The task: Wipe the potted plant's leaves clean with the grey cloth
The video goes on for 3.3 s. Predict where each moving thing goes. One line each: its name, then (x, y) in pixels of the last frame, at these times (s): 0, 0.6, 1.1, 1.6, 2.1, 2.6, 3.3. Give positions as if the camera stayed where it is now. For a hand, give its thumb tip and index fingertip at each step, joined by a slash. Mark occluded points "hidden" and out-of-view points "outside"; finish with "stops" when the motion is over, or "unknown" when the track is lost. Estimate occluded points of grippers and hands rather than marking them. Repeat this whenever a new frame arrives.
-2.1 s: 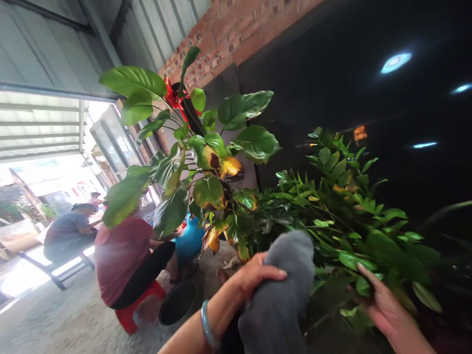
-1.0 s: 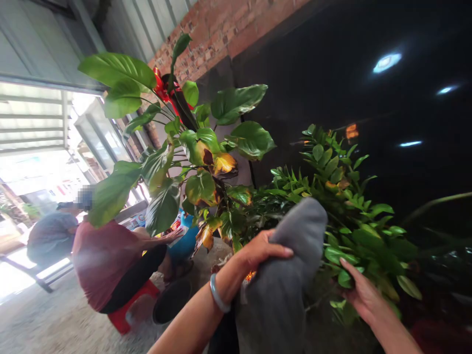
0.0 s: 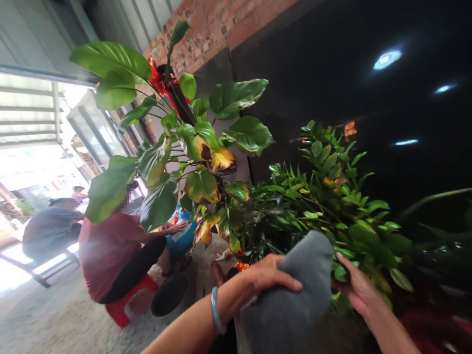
grey cloth: (294, 292) (283, 271) (264, 273) (249, 266) (239, 283) (258, 284) (265, 250)
left hand: (304, 292)/(302, 277) (284, 260)/(284, 249) (267, 254)/(270, 247) (250, 245)/(251, 238) (241, 261)/(245, 255) (251, 274)/(256, 259) (268, 249)/(267, 245)

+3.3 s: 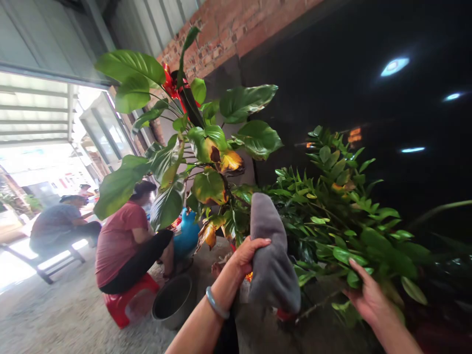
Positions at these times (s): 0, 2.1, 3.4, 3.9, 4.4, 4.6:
grey cloth: (271, 254) (322, 276) (279, 272) (274, 290) (256, 285) (242, 296)
left hand: (276, 253)/(273, 248) (333, 285)/(323, 273) (285, 268)/(283, 263) (278, 285)/(276, 283) (259, 267)/(258, 271) (248, 269)/(250, 272)

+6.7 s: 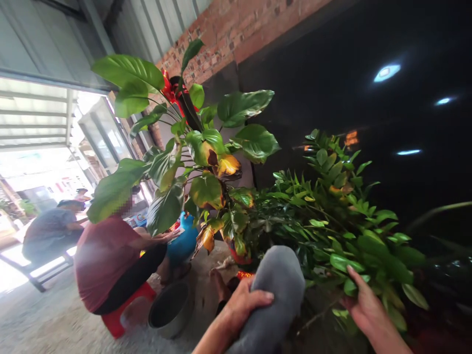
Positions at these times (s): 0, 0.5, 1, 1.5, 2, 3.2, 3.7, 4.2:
grey cloth: (274, 295) (284, 285) (290, 295) (283, 293) (288, 293) (245, 254) (249, 259) (241, 234)
left hand: (269, 288)/(272, 282) (285, 280)/(285, 273) (293, 282)/(295, 278) (286, 283)/(290, 279) (286, 299)/(286, 290) (248, 245)/(251, 249) (252, 244)/(252, 249) (243, 231)/(242, 234)

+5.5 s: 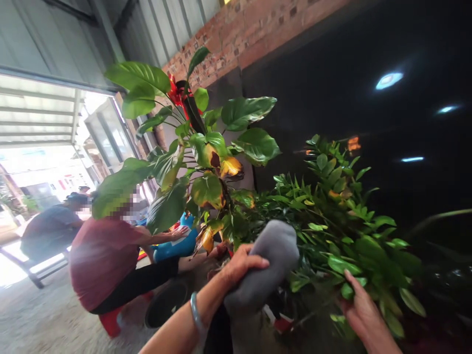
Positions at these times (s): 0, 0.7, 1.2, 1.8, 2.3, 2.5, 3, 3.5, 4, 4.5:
grey cloth: (265, 264) (275, 228) (270, 233) (323, 219) (318, 232) (297, 217) (291, 215) (279, 222) (269, 234) (254, 232)
left hand: (268, 263)/(269, 260) (279, 236)/(279, 233) (275, 239)/(274, 237) (328, 210)/(325, 209) (323, 230)/(321, 228) (301, 215)/(301, 215) (294, 219)/(295, 216) (284, 229)/(280, 227) (275, 240)/(271, 238) (258, 244)/(257, 241)

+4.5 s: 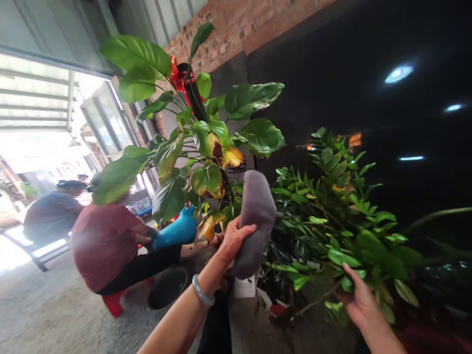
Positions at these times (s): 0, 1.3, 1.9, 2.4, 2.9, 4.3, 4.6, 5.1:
grey cloth: (255, 222) (243, 303) (251, 252) (280, 245) (305, 263) (281, 281) (256, 231) (240, 235)
left hand: (260, 234)/(258, 231) (248, 285)/(249, 283) (253, 243)/(252, 241) (281, 234)/(278, 232) (296, 254)/(296, 249) (281, 281)/(280, 275) (260, 237)/(259, 236) (243, 240)/(242, 238)

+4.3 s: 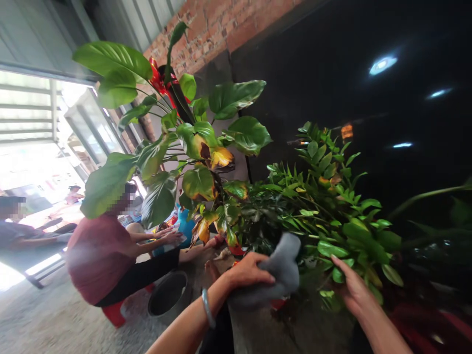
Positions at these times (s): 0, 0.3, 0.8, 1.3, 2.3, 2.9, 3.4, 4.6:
grey cloth: (273, 275) (246, 229) (231, 234) (226, 246) (261, 276) (279, 267) (280, 279) (262, 228)
left hand: (273, 275)/(273, 270) (250, 235)/(250, 234) (234, 239)/(234, 237) (229, 235)/(228, 235) (265, 270)/(264, 265) (279, 263)/(279, 258) (284, 267)/(285, 262) (266, 229)/(265, 228)

